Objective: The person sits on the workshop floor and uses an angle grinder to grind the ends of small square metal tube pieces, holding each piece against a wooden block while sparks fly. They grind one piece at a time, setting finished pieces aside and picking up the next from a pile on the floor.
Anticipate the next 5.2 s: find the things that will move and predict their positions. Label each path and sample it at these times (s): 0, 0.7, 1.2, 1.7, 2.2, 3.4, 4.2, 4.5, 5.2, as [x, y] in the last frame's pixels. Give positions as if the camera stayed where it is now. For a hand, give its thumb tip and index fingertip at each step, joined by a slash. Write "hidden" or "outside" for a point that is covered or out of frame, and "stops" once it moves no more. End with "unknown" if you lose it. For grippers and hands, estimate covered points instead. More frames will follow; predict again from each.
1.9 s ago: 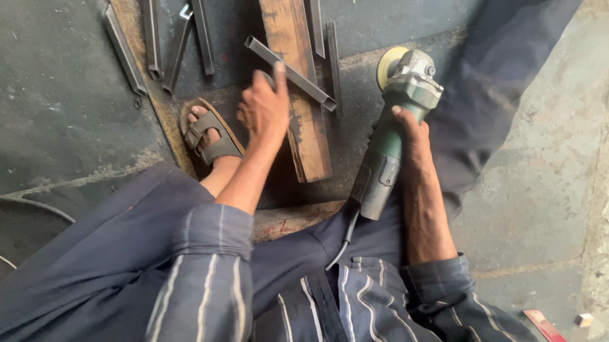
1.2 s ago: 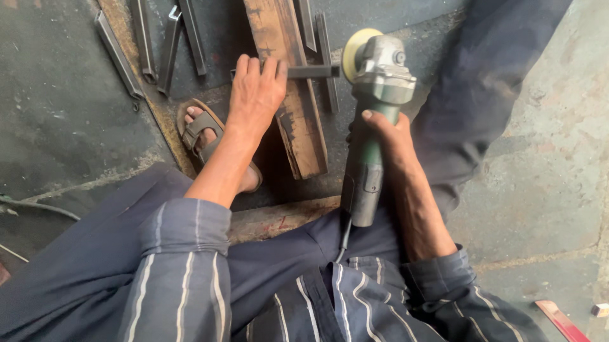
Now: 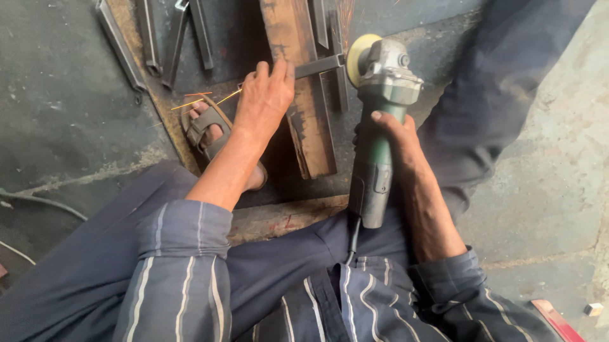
green angle grinder: [378, 128] [378, 119] [373, 123] [399, 124] [410, 128] [384, 133] [378, 136] stops
square metal tube piece: [294, 73] [293, 74] [294, 77] [317, 31] hidden hidden hidden hidden hidden
square metal tube piece: [201, 30] [201, 30] [201, 30] [201, 30] [196, 14] [292, 75] [298, 84] stops
left hand: [275, 85]/[283, 65] [273, 85]/[282, 70] [275, 88]/[284, 72] [311, 54]/[299, 38] [218, 42]/[193, 43] [257, 49]/[251, 64] [302, 41]/[280, 1] stops
right hand: [378, 114]/[369, 117] [378, 104]/[366, 109] [374, 106]/[364, 107] [410, 104]/[388, 107] [423, 113]/[399, 115] [391, 112]/[377, 113] [376, 120]/[366, 123] [381, 122]/[370, 124] [381, 123]/[368, 122]

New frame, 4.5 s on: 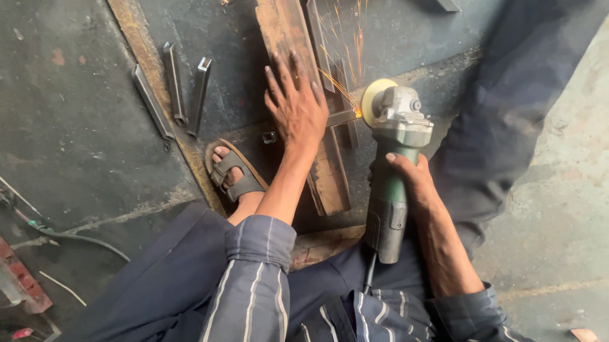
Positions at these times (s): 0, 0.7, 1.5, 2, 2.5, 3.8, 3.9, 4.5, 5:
green angle grinder: [393, 171] [393, 170] [394, 168] [395, 164] [402, 163] [376, 166] [377, 167] [377, 168] [371, 165]
square metal tube piece: [312, 125] [310, 125] [311, 123] [310, 123] [307, 120] [293, 110] stops
left hand: [312, 84]/[291, 52] [314, 81]/[291, 50] [314, 81]/[290, 49] [310, 77]/[287, 50] [289, 111]/[312, 135] [294, 113]/[301, 92] stops
right hand: [391, 157]/[381, 157] [391, 158]/[379, 155] [394, 154]/[389, 148] [399, 145]/[385, 147] [407, 146]/[393, 144] [367, 152]/[363, 153] [371, 154]/[366, 153] [367, 156]/[365, 153] [355, 158]/[361, 151]

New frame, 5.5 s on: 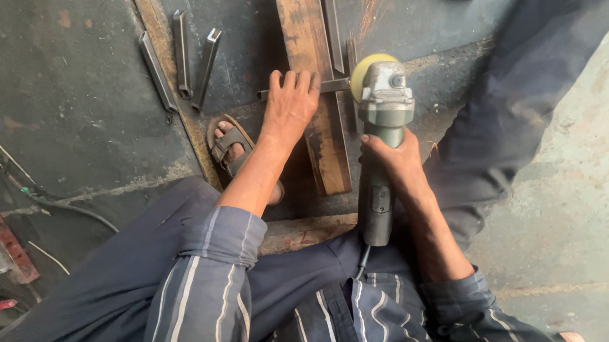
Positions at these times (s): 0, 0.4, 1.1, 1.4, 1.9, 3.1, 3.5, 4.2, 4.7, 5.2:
green angle grinder: [381, 147] [376, 148] [397, 149] [383, 147] [385, 146] [411, 159] [419, 158] [408, 158] [398, 158] [382, 154]
square metal tube piece: [304, 89] [301, 91] [309, 87] [305, 87] [305, 88] [325, 22] outside stops
square metal tube piece: [206, 69] [206, 69] [206, 69] [206, 69] [206, 69] [206, 69] [206, 69] [221, 64] [311, 85] [312, 92]
left hand: [304, 94]/[312, 73] [302, 96]/[311, 74] [295, 92]/[311, 70] [291, 93]/[311, 72] [293, 96]/[309, 73] [302, 23]/[295, 3] [202, 72]/[184, 60] [224, 73]/[214, 68] [301, 92]/[307, 75] [301, 98]/[312, 82]
right hand: [367, 138]/[372, 132] [363, 142]/[363, 135] [392, 134]/[385, 135] [377, 132]/[372, 130] [385, 128]/[373, 130] [426, 129]/[394, 137] [440, 131]/[407, 131] [421, 128]/[396, 136] [404, 132]/[388, 138] [375, 134]/[373, 135]

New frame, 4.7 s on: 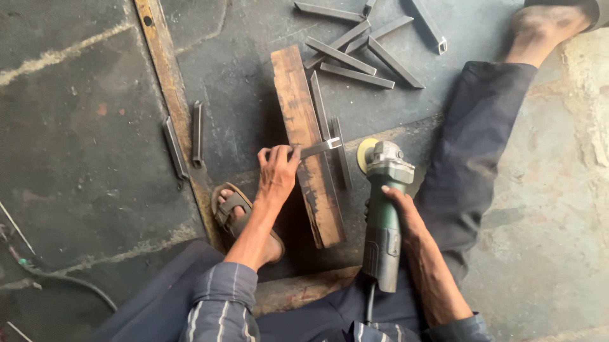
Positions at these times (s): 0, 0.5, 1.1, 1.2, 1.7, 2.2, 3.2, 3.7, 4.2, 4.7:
green angle grinder: [384, 212] [370, 208] [373, 207] [376, 205] [375, 207] [369, 207] [375, 206] [376, 211] [374, 212] [383, 211]
left hand: [295, 159]/[301, 146] [296, 164]/[305, 150] [297, 167]/[305, 154] [298, 168]/[305, 155] [299, 169]/[306, 155] [298, 169]/[304, 155] [294, 171]/[302, 155] [293, 171]/[301, 154] [293, 170]/[302, 153] [283, 154]/[273, 139]
right hand: [387, 188]/[374, 194] [362, 191]/[361, 192] [363, 191]/[362, 192] [365, 186]/[364, 190] [368, 191]/[365, 193] [361, 193]/[359, 192] [375, 184]/[365, 192] [382, 185]/[362, 193] [380, 187]/[360, 196] [391, 184]/[372, 190]

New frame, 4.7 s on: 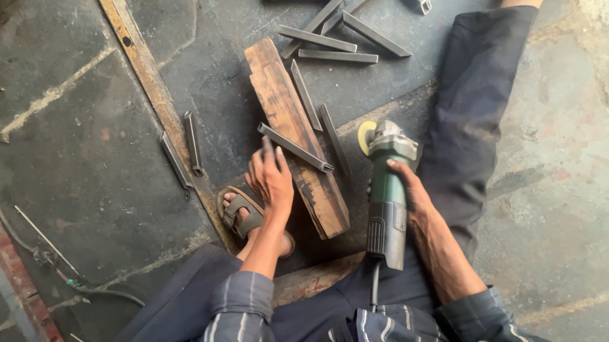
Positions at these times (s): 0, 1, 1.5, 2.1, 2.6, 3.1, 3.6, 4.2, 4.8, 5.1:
green angle grinder: [388, 191] [362, 190] [379, 192] [383, 191] [378, 186] [376, 182] [374, 178] [376, 179] [369, 185] [371, 186]
left hand: [279, 149]/[267, 136] [297, 167]/[302, 142] [344, 171]/[309, 138] [347, 171]/[311, 137] [346, 169]/[309, 137] [346, 170]/[310, 139] [345, 168]/[308, 139] [342, 172]/[308, 140] [333, 174]/[300, 145] [327, 175]/[297, 145]
right hand: [392, 162]/[375, 171] [350, 177]/[351, 171] [368, 178]/[367, 181] [374, 179]/[372, 183] [370, 176]/[368, 182] [369, 174]/[365, 178] [367, 171]/[364, 175] [369, 168]/[364, 175] [362, 173]/[357, 174] [364, 171]/[361, 175]

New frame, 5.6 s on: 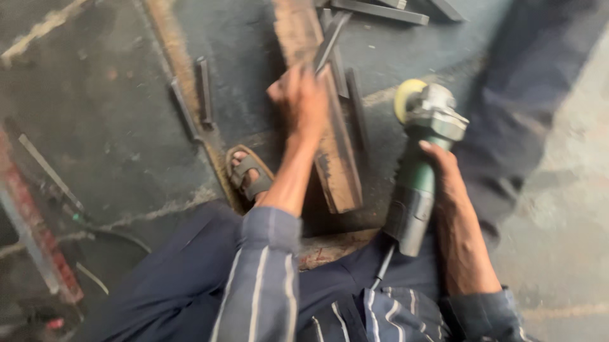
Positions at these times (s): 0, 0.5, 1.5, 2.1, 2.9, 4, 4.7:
green angle grinder: [421, 166] [431, 176] [400, 174] [390, 175] [402, 172] [404, 163] [402, 161]
square metal tube piece: [326, 48] outside outside outside outside hidden hidden
square metal tube piece: [205, 92] [205, 92] [319, 120] [316, 121] [324, 121] stops
left hand: [320, 72]/[310, 60] [212, 98]/[195, 103] [297, 127]/[303, 111] [303, 81]/[286, 85] [305, 98]/[295, 102] [316, 100]/[303, 104] [316, 100]/[305, 105]
right hand: [426, 145]/[411, 149] [442, 154]/[422, 157] [403, 157]/[394, 151] [382, 158]/[378, 153] [395, 157]/[390, 158] stops

